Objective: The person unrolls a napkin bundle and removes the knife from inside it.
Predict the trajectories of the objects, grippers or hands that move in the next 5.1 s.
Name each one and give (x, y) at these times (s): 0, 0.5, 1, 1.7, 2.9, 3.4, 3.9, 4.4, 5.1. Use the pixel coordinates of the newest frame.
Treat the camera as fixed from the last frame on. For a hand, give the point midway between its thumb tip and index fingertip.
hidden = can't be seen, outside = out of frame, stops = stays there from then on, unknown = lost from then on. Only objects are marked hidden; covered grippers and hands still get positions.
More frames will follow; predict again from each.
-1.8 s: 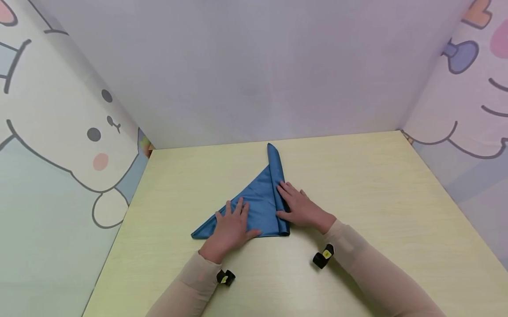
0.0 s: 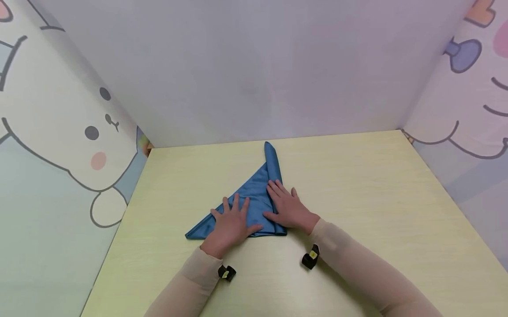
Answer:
blue cloth napkin: (256, 199) (253, 198) (252, 197) (254, 197) (245, 197) (241, 196) hidden hidden (247, 197)
right hand: (266, 201) (265, 199) (268, 198) (278, 194) (257, 199) unknown

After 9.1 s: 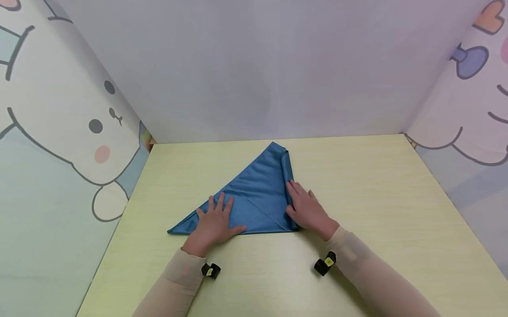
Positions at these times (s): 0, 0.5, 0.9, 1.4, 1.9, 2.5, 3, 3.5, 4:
blue cloth napkin: (255, 195) (256, 196) (257, 195) (255, 195) (243, 194) stops

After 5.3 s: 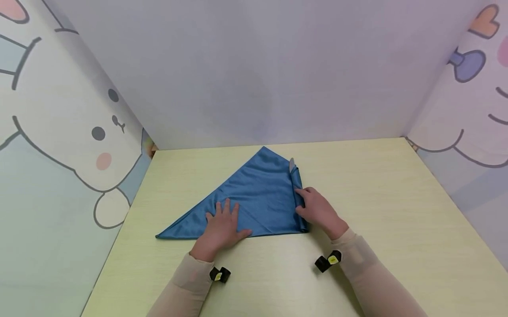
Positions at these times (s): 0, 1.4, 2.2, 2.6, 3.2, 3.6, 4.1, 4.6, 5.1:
right hand: (299, 199) (296, 209) (307, 206) (312, 206) (314, 206) (316, 206) (304, 200) (306, 199) (309, 197)

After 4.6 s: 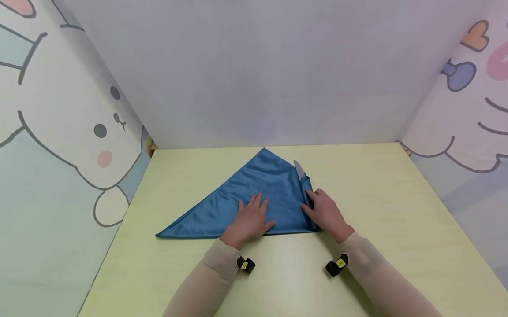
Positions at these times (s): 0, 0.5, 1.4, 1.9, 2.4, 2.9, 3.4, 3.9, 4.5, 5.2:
silver table knife: (300, 171) (300, 172) (303, 169) (306, 169) (310, 175) stops
right hand: (306, 200) (308, 198) (315, 198) (318, 200) (322, 198) (326, 199) (323, 204) (321, 209) (324, 208) (328, 211)

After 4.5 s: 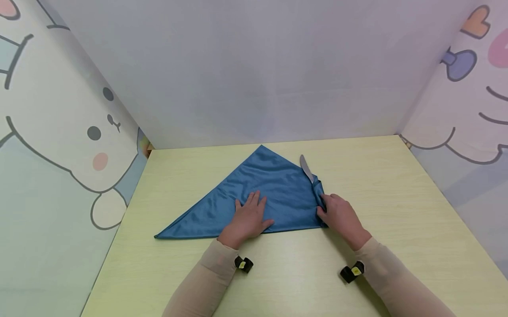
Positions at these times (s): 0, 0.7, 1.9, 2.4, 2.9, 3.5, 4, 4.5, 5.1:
silver table knife: (309, 174) (310, 174) (317, 177) (317, 177) (317, 177) (318, 178) (318, 177) (322, 176) (325, 177)
right hand: (323, 205) (327, 208) (330, 204) (332, 204) (334, 200) (330, 206) (333, 208) (339, 207) (340, 203)

